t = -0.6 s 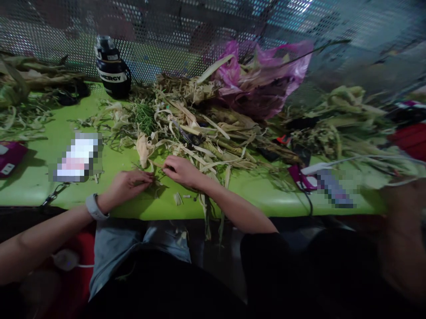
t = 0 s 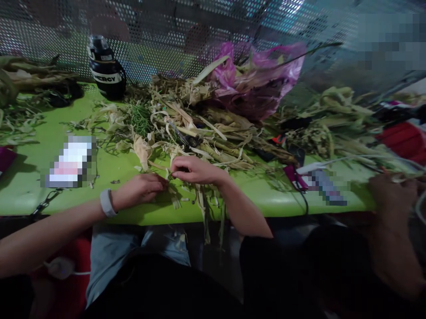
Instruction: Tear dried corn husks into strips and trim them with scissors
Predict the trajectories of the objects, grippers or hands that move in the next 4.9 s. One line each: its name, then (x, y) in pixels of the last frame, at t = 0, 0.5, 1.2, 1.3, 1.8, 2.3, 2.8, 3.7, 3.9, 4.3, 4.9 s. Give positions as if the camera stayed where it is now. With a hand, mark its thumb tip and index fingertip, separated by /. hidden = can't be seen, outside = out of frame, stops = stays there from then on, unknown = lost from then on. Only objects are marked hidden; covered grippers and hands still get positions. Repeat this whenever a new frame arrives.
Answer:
small dried corn husk strip: (168, 177) (175, 170) (168, 170) (168, 168) (170, 169) (165, 169) (171, 168) (168, 171) stops
left hand: (161, 191)/(168, 196) (166, 181)/(173, 187) (165, 177)/(166, 180) (166, 175)/(166, 177) (169, 175)/(165, 170) (169, 175)/(166, 177) (170, 171)/(166, 179) (168, 171)/(165, 177) (168, 171)/(165, 177) (168, 171)/(164, 174) (165, 178)/(165, 171)
right hand: (173, 175)/(175, 178) (178, 167)/(181, 170) (173, 163)/(174, 165) (172, 163)/(174, 165) (175, 169)/(178, 169) (165, 170)/(168, 171) (181, 161)/(180, 161) (170, 175)/(173, 175) (169, 175)/(173, 175) (171, 175)/(172, 174) (174, 176)/(171, 176)

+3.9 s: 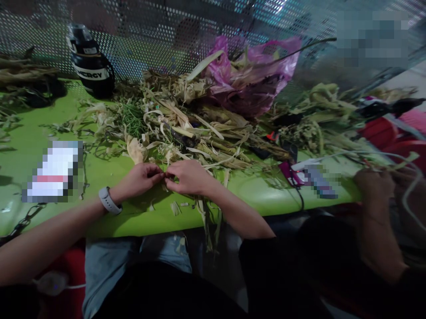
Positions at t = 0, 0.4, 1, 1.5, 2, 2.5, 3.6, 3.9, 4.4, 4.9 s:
left hand: (165, 176)/(162, 182) (165, 176)/(161, 179) (162, 184)/(161, 176) (164, 182)/(158, 175) (164, 182)/(161, 178) (164, 180)/(162, 178) (163, 181)/(161, 177) (163, 181)/(161, 176) (163, 181)/(162, 177) (164, 185)/(162, 177)
right hand: (166, 180)/(170, 179) (168, 180)/(169, 179) (171, 181)/(168, 180) (171, 174)/(170, 176) (163, 181)/(164, 182) (161, 177)/(157, 173) (168, 179)/(167, 179) (170, 178)/(169, 179) (173, 185)/(171, 186) (171, 187)/(168, 187)

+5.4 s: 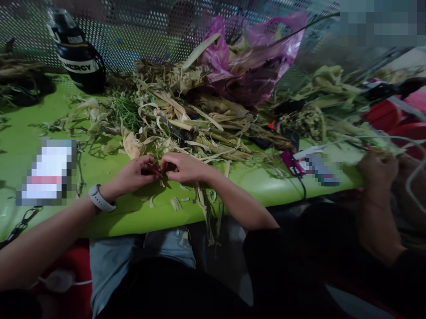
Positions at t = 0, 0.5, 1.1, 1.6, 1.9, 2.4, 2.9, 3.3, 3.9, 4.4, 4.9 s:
left hand: (160, 178)/(160, 171) (157, 177)/(157, 170) (158, 178)/(156, 170) (158, 177)/(155, 170) (156, 177)/(155, 173) (154, 177)/(151, 178) (154, 175)/(151, 175) (155, 173)/(151, 172) (154, 177)/(154, 171) (156, 179)/(154, 175) (155, 179)/(155, 176)

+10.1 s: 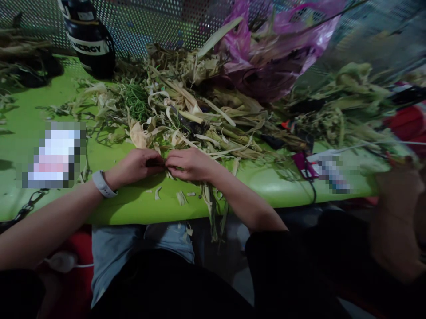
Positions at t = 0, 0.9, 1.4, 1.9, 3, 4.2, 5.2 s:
small dried corn husk strip: (166, 168) (166, 167) (164, 163) (168, 165) (166, 162) (171, 158) (168, 166)
left hand: (162, 169)/(162, 168) (162, 168)/(161, 169) (160, 149)/(157, 165) (163, 170)/(161, 170) unknown
right hand: (171, 168)/(167, 169) (170, 169)/(170, 169) (173, 167)/(173, 169) (178, 169)/(176, 165) (174, 160)/(177, 162) (173, 146)/(178, 152) (173, 155)/(176, 159)

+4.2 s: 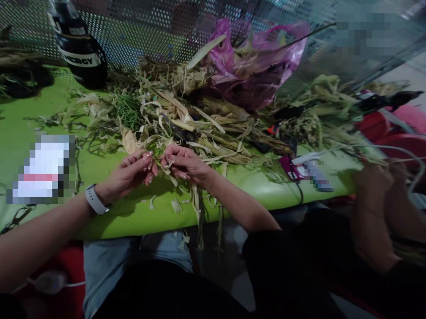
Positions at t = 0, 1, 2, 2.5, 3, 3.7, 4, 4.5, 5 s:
small dried corn husk strip: (164, 168) (162, 176) (159, 175) (155, 175) (152, 168) (155, 165) (154, 168) (156, 168) (157, 165)
left hand: (154, 158)/(151, 167) (156, 175)/(152, 181) (157, 182)/(156, 181) (152, 180)/(154, 167) (150, 167)/(152, 158) (155, 166)/(154, 166) (158, 169)/(154, 168) (156, 168)/(155, 169) (155, 163)/(143, 159)
right hand: (167, 156)/(171, 161) (167, 166)/(170, 169) (161, 169)/(165, 173) (158, 178)/(163, 179) (155, 178)/(160, 180) (158, 170)/(159, 171) (157, 172)/(157, 172) (157, 172)/(158, 174) (158, 162)/(163, 166)

